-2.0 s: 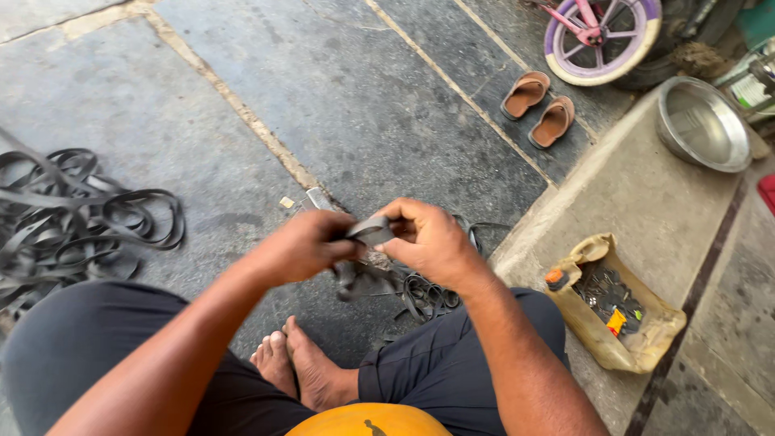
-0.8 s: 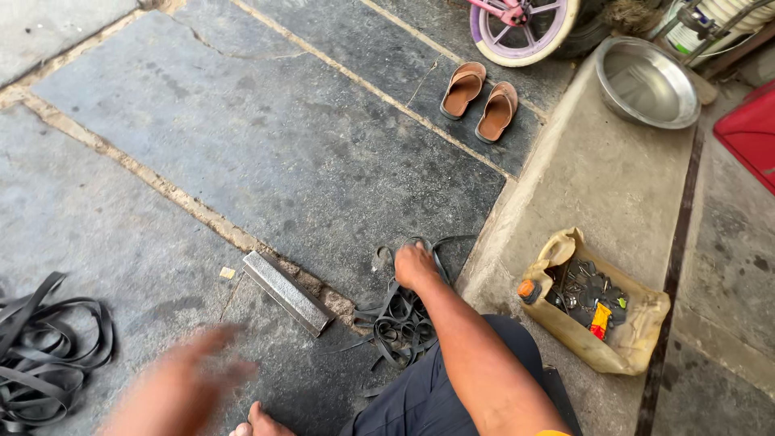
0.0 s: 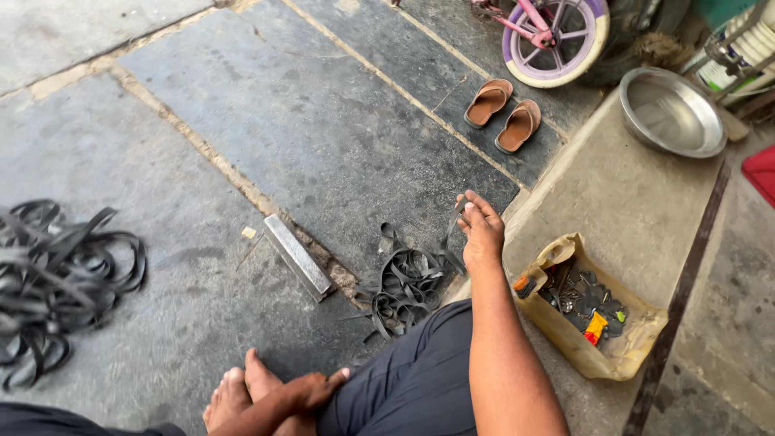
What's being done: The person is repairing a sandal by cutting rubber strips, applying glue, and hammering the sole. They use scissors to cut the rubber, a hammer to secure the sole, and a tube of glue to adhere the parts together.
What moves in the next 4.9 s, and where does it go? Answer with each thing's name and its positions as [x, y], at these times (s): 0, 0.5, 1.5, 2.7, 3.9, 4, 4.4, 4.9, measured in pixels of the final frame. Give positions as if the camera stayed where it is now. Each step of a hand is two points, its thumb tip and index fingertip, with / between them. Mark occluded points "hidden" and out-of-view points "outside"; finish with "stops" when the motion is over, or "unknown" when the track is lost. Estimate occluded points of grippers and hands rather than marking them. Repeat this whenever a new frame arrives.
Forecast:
long black rubber strip: [447, 242] [447, 241] [385, 222] [316, 291] [293, 263] [295, 262] [299, 272] [300, 265]
left hand: [347, 371]/[326, 397] [338, 381]/[321, 394] [369, 228]/[367, 229] [302, 287]/[308, 257] [283, 260]/[295, 265] [284, 262]/[295, 263] [288, 267]/[294, 260] [286, 263]/[293, 268]
right hand: [471, 206]/[470, 193] [461, 209]/[460, 197] [418, 243]/[398, 202] [319, 261]/[322, 267] [303, 280]/[310, 271] [306, 277]/[308, 271] [301, 278]/[305, 273] [311, 273]/[303, 268]

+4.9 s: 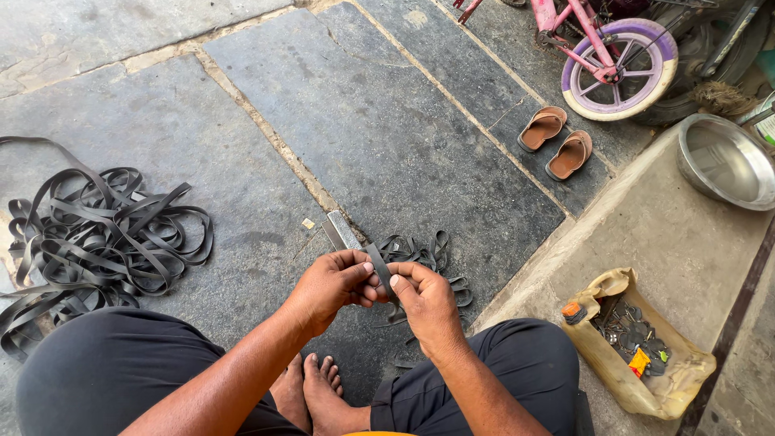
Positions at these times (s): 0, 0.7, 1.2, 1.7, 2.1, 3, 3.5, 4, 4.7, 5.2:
long black rubber strip: [380, 269] [383, 276] [381, 268] [365, 271] [392, 271] [399, 300] [432, 277] [406, 318] [417, 277] [442, 279]
left hand: [369, 266]/[374, 271] [369, 263]/[377, 270] [376, 273]/[393, 269] [202, 178]/[215, 194] [138, 178]/[144, 193] [372, 285]/[366, 297] [295, 240]/[292, 247] [371, 302]/[370, 312] [302, 255]/[299, 263] [284, 242]/[277, 249]
right hand: [393, 278]/[383, 272] [401, 275]/[384, 269] [396, 279]/[389, 284] [470, 306]/[470, 313] [562, 315]/[562, 319] [454, 317]/[458, 325] [595, 322]/[591, 322] [442, 335]/[437, 334] [564, 311]/[564, 312] [673, 328]/[668, 328]

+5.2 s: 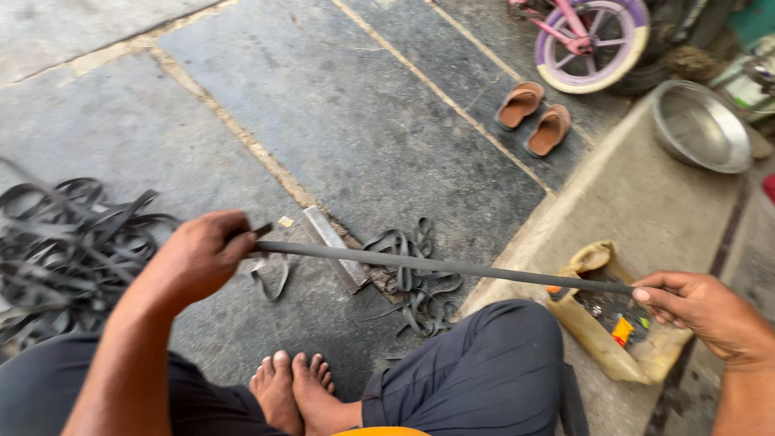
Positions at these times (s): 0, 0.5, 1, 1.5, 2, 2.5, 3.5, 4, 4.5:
long black rubber strip: [418, 263] [383, 252] [403, 271] [298, 307] [285, 295] [282, 298] [447, 238] [409, 245] [358, 251]
left hand: [251, 237]/[245, 245] [222, 239]/[214, 248] [293, 260]/[290, 266] [380, 295]/[393, 292] [388, 291]/[391, 301] [380, 285]/[386, 286] [266, 243]/[269, 245] [136, 213]/[85, 176] [131, 214]/[81, 176]
right hand: [637, 293]/[633, 294] [631, 272]/[636, 270] [560, 243]/[562, 245] [410, 279]/[405, 262] [397, 283]/[395, 265] [399, 278]/[396, 275] [641, 214]/[654, 219] [653, 247]/[648, 245] [636, 264]/[642, 267]

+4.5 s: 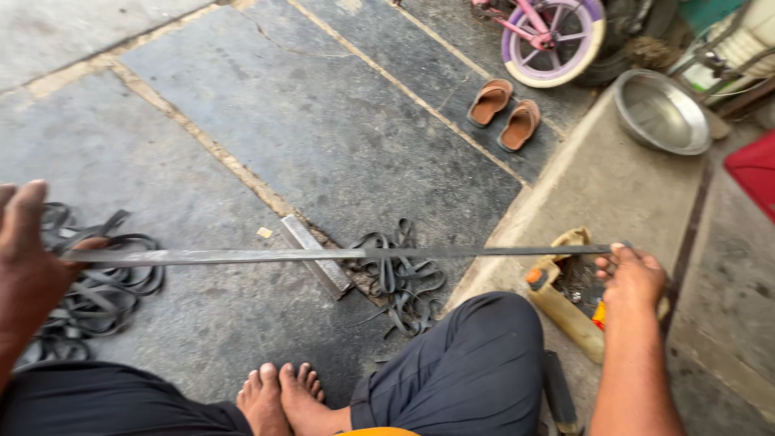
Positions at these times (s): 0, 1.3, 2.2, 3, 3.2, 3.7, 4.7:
long black rubber strip: [339, 254] [374, 275] [299, 304] [295, 307] [295, 308] [312, 300] [338, 301]
left hand: [105, 238]/[49, 204] [138, 255]/[94, 201] [423, 286]/[440, 307] [415, 310]/[421, 323] [412, 311]/[419, 323] [392, 283]/[403, 267] [396, 336]/[403, 345]
right hand: [616, 243]/[622, 245] [622, 237]/[629, 239] [434, 301]/[437, 304] [429, 293]/[422, 298] [438, 285]/[420, 298] [404, 349]/[410, 342] [421, 310]/[427, 319]

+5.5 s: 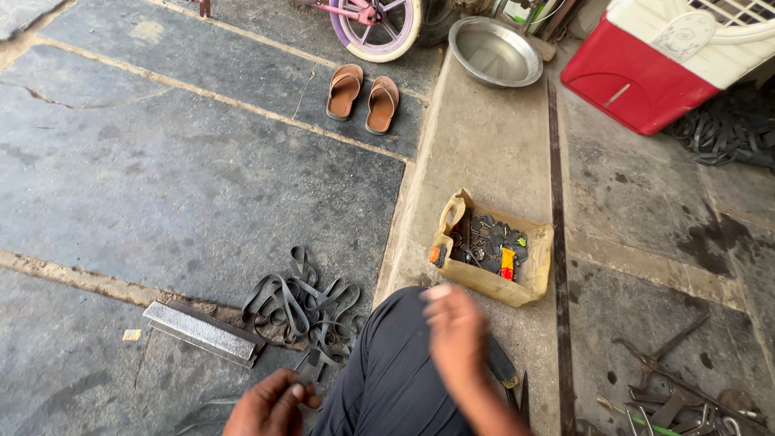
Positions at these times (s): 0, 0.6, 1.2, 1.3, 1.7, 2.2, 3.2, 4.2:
long black rubber strip: [212, 408] outside outside outside outside outside outside outside
sandpaper-wrapped wooden block: [499, 360] [488, 305] [333, 328] [329, 334] [314, 359] [296, 334] [315, 341] outside
left hand: [301, 384]/[309, 388] [268, 385]/[271, 362] [255, 383]/[265, 371] [255, 381]/[265, 366] [266, 383]/[272, 362] [286, 390]/[289, 377] [284, 396]/[295, 378] [286, 404]/[297, 378]
right hand: [437, 309]/[432, 310] [474, 311]/[491, 297] [347, 309]/[324, 292] [340, 317]/[317, 299] [319, 347]/[316, 306] [306, 317]/[327, 268] [320, 336]/[342, 284] [299, 401]/[317, 331]

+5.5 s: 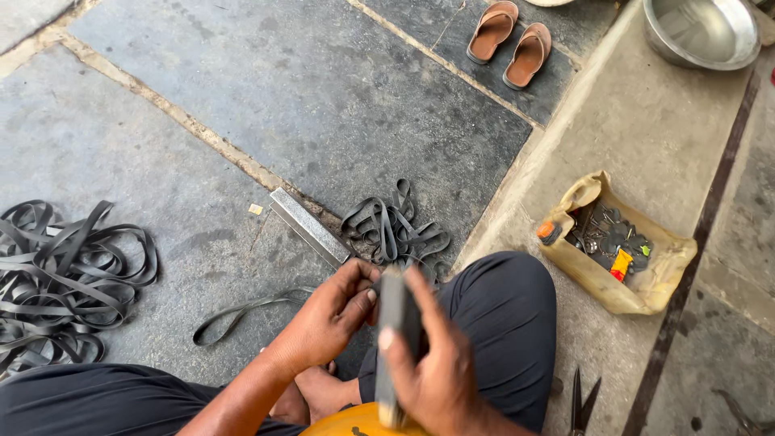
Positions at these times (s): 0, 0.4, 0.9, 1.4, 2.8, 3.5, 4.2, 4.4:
sandpaper-wrapped wooden block: [396, 345] [411, 307] [400, 332] [393, 334] [404, 280] [402, 317] [409, 272] [420, 281]
left hand: [376, 297]/[385, 289] [375, 297]/[386, 284] [378, 298]/[391, 282] [378, 302]/[389, 287] [373, 289]/[373, 292] [368, 293]/[376, 281] [387, 307]/[394, 298] [374, 297]/[385, 286]
right hand: [393, 309]/[424, 249] [411, 289]/[444, 241] [396, 294]/[429, 238] [396, 293]/[423, 241] [387, 280]/[408, 225] [391, 295]/[427, 237] [407, 256]/[436, 216] [415, 265]/[446, 220]

